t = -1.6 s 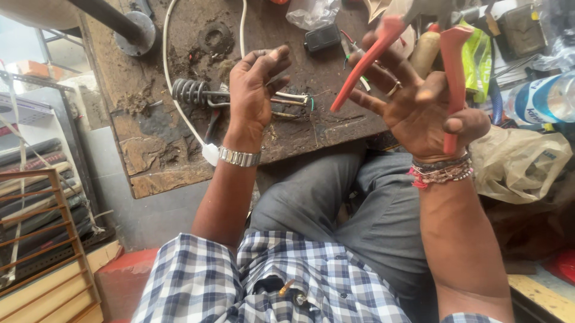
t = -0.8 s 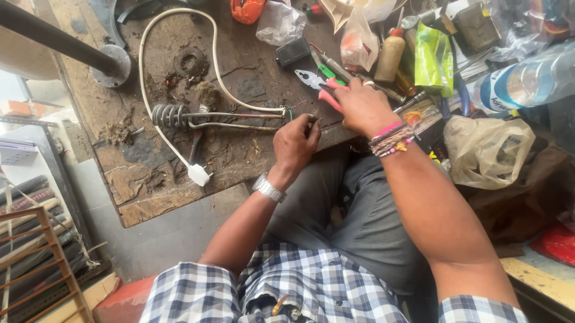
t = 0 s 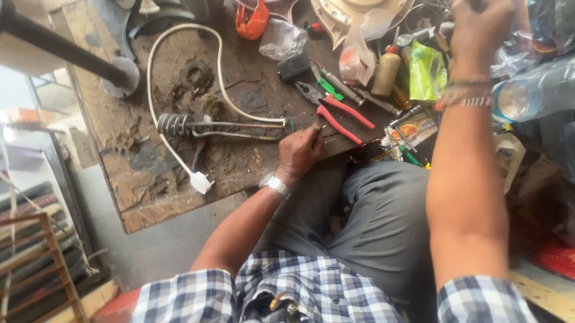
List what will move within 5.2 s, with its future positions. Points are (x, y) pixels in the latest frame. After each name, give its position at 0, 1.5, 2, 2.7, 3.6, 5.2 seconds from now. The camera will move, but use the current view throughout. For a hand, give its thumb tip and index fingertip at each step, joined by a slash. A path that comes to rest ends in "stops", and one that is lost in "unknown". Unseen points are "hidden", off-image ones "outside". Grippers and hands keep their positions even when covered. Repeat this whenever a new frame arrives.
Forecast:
right hand: outside outside outside outside (452, 1)/outside outside

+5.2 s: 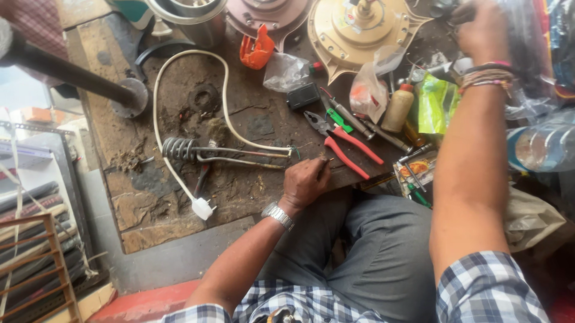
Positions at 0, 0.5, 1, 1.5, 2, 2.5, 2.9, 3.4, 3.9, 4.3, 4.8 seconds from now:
short thin wire piece: (330, 160) (323, 154) (326, 153) (322, 156) (315, 159) (308, 152) (310, 152) (315, 154) (313, 156) (314, 155) (290, 135)
left hand: (329, 164)/(325, 163) (325, 162)/(321, 161) (328, 159)/(324, 157) (326, 160)/(322, 156) (316, 161)/(313, 155) (310, 156)/(306, 152) (311, 156)/(306, 151) (315, 158)/(312, 152) (315, 160)/(313, 155) (314, 159)/(312, 155) (298, 137)/(298, 138)

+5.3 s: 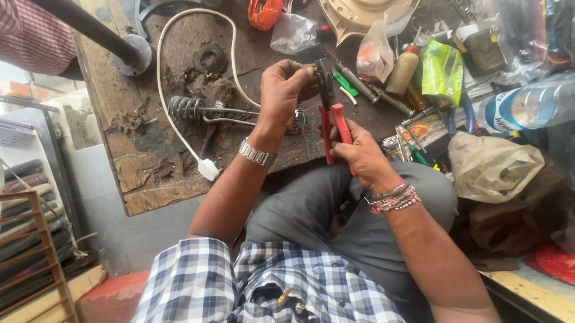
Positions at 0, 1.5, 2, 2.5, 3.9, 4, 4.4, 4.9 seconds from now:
red-handled pliers: (331, 108) (343, 90) (338, 94) stops
short thin wire piece: (315, 71) (296, 98) (313, 111) (364, 71) (325, 87) stops
left hand: (310, 69)/(310, 71) (295, 94)/(296, 98) (313, 113)/(316, 118) (309, 112)/(307, 106) (320, 94)/(320, 89) stops
right hand: (334, 148)/(330, 133) (343, 120)/(348, 96) (318, 118)/(318, 108) (362, 73)/(363, 63) (332, 87)/(329, 80) stops

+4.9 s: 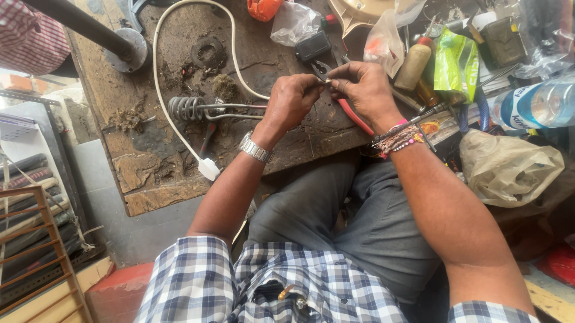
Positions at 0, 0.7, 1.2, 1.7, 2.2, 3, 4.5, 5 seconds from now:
short thin wire piece: (326, 82) (327, 82) (325, 84) (324, 83) (326, 81) (325, 82) (319, 101) (307, 108)
left hand: (322, 88)/(322, 84) (322, 90)/(322, 86) (320, 92)/(319, 91) (319, 90)/(319, 87) (319, 86)/(316, 82) (319, 85)/(318, 82) (290, 104)/(289, 103) (290, 102)/(291, 101)
right hand: (332, 82)/(328, 76) (334, 85)/(331, 77) (330, 81)/(336, 97) (327, 85)/(333, 81) (339, 82)/(334, 76) (338, 83)/(331, 78) (321, 107)/(323, 102) (311, 114)/(315, 106)

